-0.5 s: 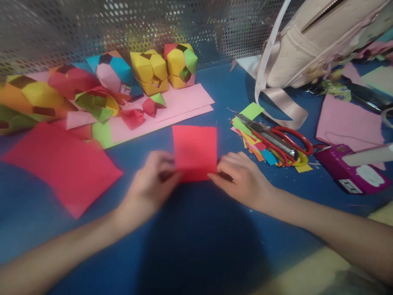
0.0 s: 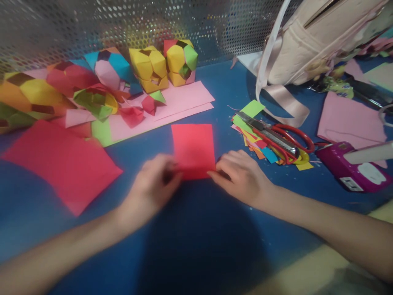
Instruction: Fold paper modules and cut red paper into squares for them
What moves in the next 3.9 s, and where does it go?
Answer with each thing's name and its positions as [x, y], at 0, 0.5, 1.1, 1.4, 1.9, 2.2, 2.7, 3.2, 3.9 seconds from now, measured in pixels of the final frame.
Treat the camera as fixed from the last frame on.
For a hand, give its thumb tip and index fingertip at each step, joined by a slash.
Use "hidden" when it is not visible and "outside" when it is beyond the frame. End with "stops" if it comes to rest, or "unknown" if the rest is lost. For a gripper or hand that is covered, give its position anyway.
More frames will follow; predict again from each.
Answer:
left hand: [176, 173]/[176, 168] [179, 176]/[181, 178] [187, 176]/[180, 178] [187, 182]/[199, 178] [188, 193]/[190, 196] [182, 190]/[192, 185] [179, 191]/[185, 189] [167, 182]/[171, 184] [171, 182]/[189, 171]
right hand: [209, 170]/[221, 178] [210, 169]/[220, 178] [210, 169]/[219, 176] [211, 170]/[213, 178] [213, 181]/[214, 190] [219, 181]/[218, 189] [220, 185]/[213, 187] [232, 160]/[216, 160] [217, 146]/[212, 130]

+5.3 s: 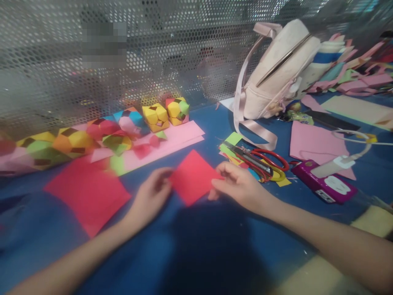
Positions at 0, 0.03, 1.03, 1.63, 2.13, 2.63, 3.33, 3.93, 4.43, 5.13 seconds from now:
red paper square: [194, 177] [194, 178] hidden [169, 187] [176, 187] [178, 189] stops
utility knife: [247, 159] [247, 159] [244, 155] [216, 189] [221, 193] [223, 194] [222, 199] [221, 202] [216, 208] [211, 211]
right hand: [211, 183]/[218, 181] [211, 181]/[218, 181] [247, 155]/[245, 156] [222, 193]/[213, 187] [225, 195]/[217, 192] [228, 195]/[218, 195] [229, 201]/[221, 201] [227, 207]/[221, 208] [225, 215]/[220, 217] [221, 219]/[215, 219]

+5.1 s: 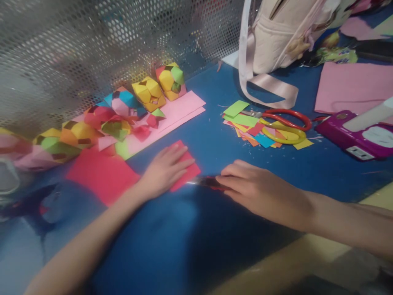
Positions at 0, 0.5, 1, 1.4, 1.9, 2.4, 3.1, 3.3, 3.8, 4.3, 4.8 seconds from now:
red paper square: [182, 166] [182, 166] [182, 166] [182, 166] [181, 167] [180, 168] [176, 171] [177, 171] [180, 179] [182, 179] [186, 178]
utility knife: [214, 183] [211, 186] [207, 188] [205, 190] [206, 190] [227, 174] [223, 165] [227, 151] [233, 125] [221, 175] [221, 206]
left hand: [183, 170]/[192, 162] [183, 171]/[192, 162] [184, 172]/[192, 162] [184, 172]/[192, 162] [182, 169]/[190, 159] [180, 167]/[182, 153] [173, 160]/[173, 161] [178, 166]/[172, 150] [168, 161]/[166, 146] [160, 159]/[155, 145] [165, 160]/[162, 145]
right hand: [225, 189]/[220, 189] [221, 190]/[215, 192] [218, 192]/[212, 194] [214, 194]/[209, 196] [220, 194]/[211, 192] [238, 176]/[227, 174] [233, 166]/[225, 165] [235, 156]/[230, 154] [238, 132]/[234, 128] [231, 176]/[222, 174] [233, 210]/[227, 210]

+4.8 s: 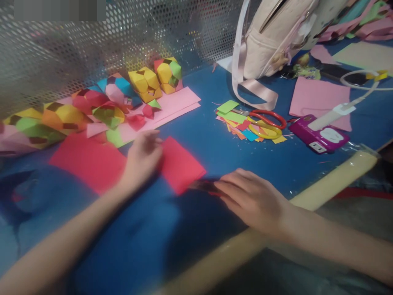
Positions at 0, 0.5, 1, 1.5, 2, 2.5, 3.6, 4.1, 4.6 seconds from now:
red paper square: [180, 166] [186, 169] [186, 169] [186, 169] [186, 170] [184, 170] [193, 171] [191, 170] [189, 164]
utility knife: [212, 188] [207, 192] [204, 194] [205, 194] [202, 200] [237, 119] [249, 114] stops
left hand: [161, 148]/[158, 133] [188, 176]/[197, 164] [188, 176]/[197, 165] [188, 176]/[197, 164] [186, 174]/[196, 165] [182, 169]/[183, 147] [189, 180]/[191, 152] [177, 168]/[187, 156] [175, 166]/[180, 152]
right hand: [223, 190]/[217, 191] [221, 195]/[213, 190] [218, 195]/[208, 192] [220, 195]/[209, 194] [217, 200]/[210, 201] [238, 123]/[235, 119] [209, 127]/[205, 110] [197, 152]/[193, 147] [192, 164]/[185, 153]

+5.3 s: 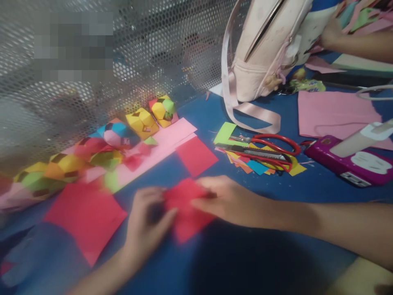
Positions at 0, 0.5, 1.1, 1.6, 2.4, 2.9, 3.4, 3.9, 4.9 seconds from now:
left hand: [170, 207]/[166, 201] [167, 202]/[163, 191] [165, 198]/[163, 187] [166, 197]/[162, 187] [166, 198]/[163, 187] [166, 199]/[164, 188] [169, 200]/[166, 189] [171, 199]/[168, 190] [173, 205]/[169, 192]
right hand: [195, 200]/[195, 205] [192, 205]/[187, 204] [192, 203]/[186, 202] [194, 205]/[199, 207] [194, 204]/[194, 207] [195, 204]/[195, 207] [195, 204]/[197, 208] [195, 205]/[204, 209] [192, 205]/[188, 205]

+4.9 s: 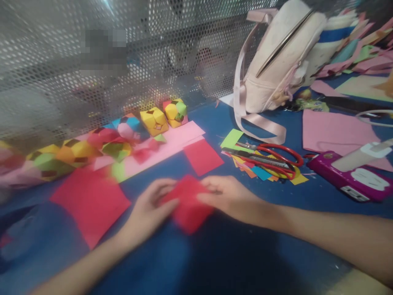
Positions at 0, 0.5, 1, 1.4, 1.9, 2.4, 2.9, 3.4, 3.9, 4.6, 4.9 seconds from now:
red paper square: [191, 203] [190, 194] [187, 190] [182, 192] [173, 191] [178, 197] [179, 207] stops
red paper square: [203, 157] [203, 157] [203, 157] [203, 157] [200, 157] [206, 167] [206, 173] stops
small red and green origami piece: [157, 143] [157, 143] [157, 143] [157, 143] [157, 143] [157, 143] [157, 143] [157, 143] [159, 141] [171, 145] [169, 148]
left hand: [179, 198]/[175, 186] [170, 191]/[167, 179] [167, 186]/[164, 178] [164, 184]/[161, 179] [159, 183]/[161, 181] [160, 191]/[168, 187] [160, 190]/[168, 191] [151, 144]/[156, 142] [156, 149]/[155, 143] [162, 148]/[160, 137] [131, 148]/[133, 143]
right hand: [198, 199]/[193, 199] [200, 183]/[200, 181] [202, 182]/[199, 180] [200, 193]/[194, 191] [208, 177]/[207, 171] [213, 187]/[217, 184] [210, 181]/[215, 179] [206, 178]/[207, 179] [165, 146]/[155, 143] [173, 148]/[172, 148] [173, 152]/[170, 146]

